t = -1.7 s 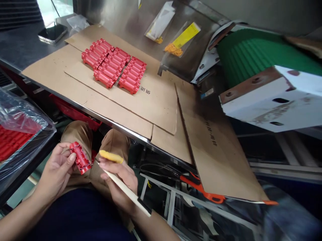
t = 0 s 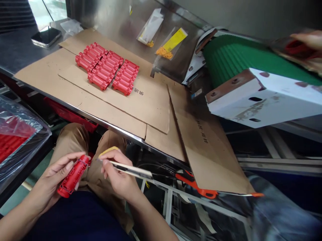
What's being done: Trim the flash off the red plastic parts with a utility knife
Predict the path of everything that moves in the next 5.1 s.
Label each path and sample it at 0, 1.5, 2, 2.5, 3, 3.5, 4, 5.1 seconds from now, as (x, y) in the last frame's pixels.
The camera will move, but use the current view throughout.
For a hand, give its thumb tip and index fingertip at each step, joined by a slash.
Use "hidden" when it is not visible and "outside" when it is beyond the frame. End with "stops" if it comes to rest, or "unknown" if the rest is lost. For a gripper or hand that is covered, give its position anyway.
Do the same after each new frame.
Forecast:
white utility knife: (129, 169) (109, 209) (113, 203) (112, 206) (135, 182) (111, 196) (119, 174) (118, 169)
red plastic tube part: (74, 176) (69, 164) (67, 172) (66, 173) (68, 168) (71, 169) (49, 58) (45, 64)
red plastic tube part: (84, 64) (84, 64) (84, 64) (84, 64) (84, 64) (84, 64) (84, 64) (87, 162)
left hand: (75, 161)/(81, 155) (76, 164)/(75, 166) (80, 173)/(71, 166) (77, 174)/(71, 168) (77, 169)/(73, 162) (83, 174)/(80, 166) (53, 56)/(50, 64) (82, 160)/(77, 164)
right hand: (101, 159)/(98, 161) (88, 179)/(83, 174) (91, 180)/(88, 167) (89, 182)/(86, 170) (109, 163)/(105, 158) (89, 180)/(83, 170) (105, 165)/(103, 157) (97, 160)/(97, 167)

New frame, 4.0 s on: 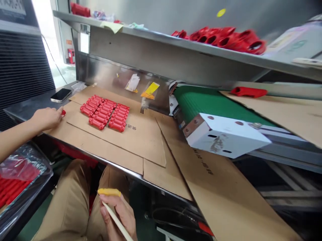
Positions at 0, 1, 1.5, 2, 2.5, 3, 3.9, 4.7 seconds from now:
white utility knife: (117, 222) (116, 216) (136, 179) (143, 200) (120, 219) outside outside outside
red plastic tube part: (86, 111) (84, 207) (87, 214) (85, 208) (86, 206) (82, 210) (72, 208) (73, 219)
left hand: (65, 110)/(61, 114) (79, 204)/(73, 210) (82, 198)/(77, 208) (77, 194)/(76, 198) (78, 211)/(80, 199) (79, 193)/(78, 196) (73, 198)/(75, 187) (77, 202)/(85, 197)
right hand: (102, 209)/(100, 199) (94, 204)/(94, 214) (133, 180)/(135, 168) (125, 187)/(122, 185) (95, 210)/(98, 219) (87, 223)/(90, 232) outside/(80, 233) outside

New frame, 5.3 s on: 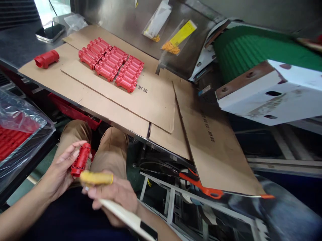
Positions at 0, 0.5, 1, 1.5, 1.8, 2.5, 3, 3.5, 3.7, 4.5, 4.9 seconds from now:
white utility knife: (125, 216) (116, 203) (118, 204) (118, 211) (119, 205) (114, 198) (113, 197) (116, 199) (115, 197) (125, 195) (121, 200)
red plastic tube part: (81, 159) (75, 159) (75, 160) (78, 160) (81, 161) (80, 162) (80, 162) (81, 164) (82, 163) (73, 161) (71, 163)
left hand: (83, 150)/(86, 143) (75, 158)/(68, 152) (75, 159)/(68, 153) (79, 156)/(74, 150) (81, 154)/(80, 153) (82, 164)/(78, 161) (84, 164)/(78, 161) (84, 165)/(79, 161) (84, 165)/(79, 160) (81, 162)/(77, 154) (82, 164)/(80, 156)
right hand: (83, 200)/(77, 195) (95, 178)/(91, 170) (97, 180)/(93, 173) (95, 181)/(90, 178) (97, 174)/(90, 172) (91, 176)/(87, 168) (90, 175)/(87, 168) (93, 177)/(89, 171) (92, 176)/(89, 171) (100, 172)/(94, 165) (96, 178)/(91, 171)

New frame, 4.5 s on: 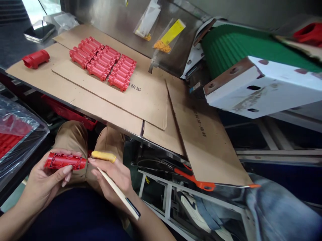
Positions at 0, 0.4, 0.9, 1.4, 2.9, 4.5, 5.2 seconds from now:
white utility knife: (118, 192) (114, 197) (116, 193) (122, 203) (117, 203) (134, 165) (121, 167)
red plastic tube part: (66, 161) (64, 164) (65, 165) (67, 161) (69, 161) hidden (36, 58)
red plastic tube part: (78, 59) (78, 59) (78, 59) (78, 59) (78, 59) (76, 56) (86, 162)
left hand: (74, 162)/(71, 154) (75, 164)/(73, 156) (75, 165)/(70, 156) (78, 165)/(70, 157) (78, 163)/(72, 155) (76, 74)/(75, 73) (84, 169)/(83, 162)
right hand: (94, 171)/(88, 164) (90, 177)/(84, 170) (90, 176)/(87, 171) (83, 196)/(79, 191) (91, 186)/(84, 179) (116, 152)/(111, 155) (93, 163)/(100, 160)

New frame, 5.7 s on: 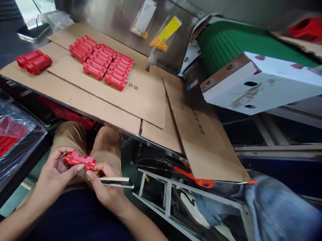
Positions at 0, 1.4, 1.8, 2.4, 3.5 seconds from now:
white utility knife: (113, 181) hidden (106, 213) (107, 212) (110, 203)
red plastic tube part: (80, 161) (71, 168) (72, 169) (71, 169) (69, 162)
left hand: (82, 160)/(74, 151) (78, 154)/(86, 152) (78, 156)/(85, 153) (79, 157)/(84, 154) (71, 162)/(62, 160)

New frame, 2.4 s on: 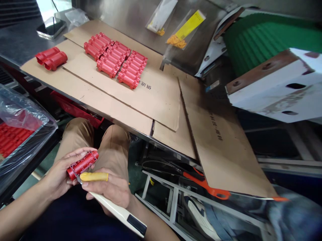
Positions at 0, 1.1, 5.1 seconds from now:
white utility knife: (116, 211) (120, 202) (234, 221)
red plastic tube part: (82, 165) (79, 158) hidden
left hand: (89, 153)/(93, 150) (82, 158)/(73, 154) unknown
right hand: (86, 195)/(80, 188) (98, 178)/(95, 169) (229, 169)/(231, 164)

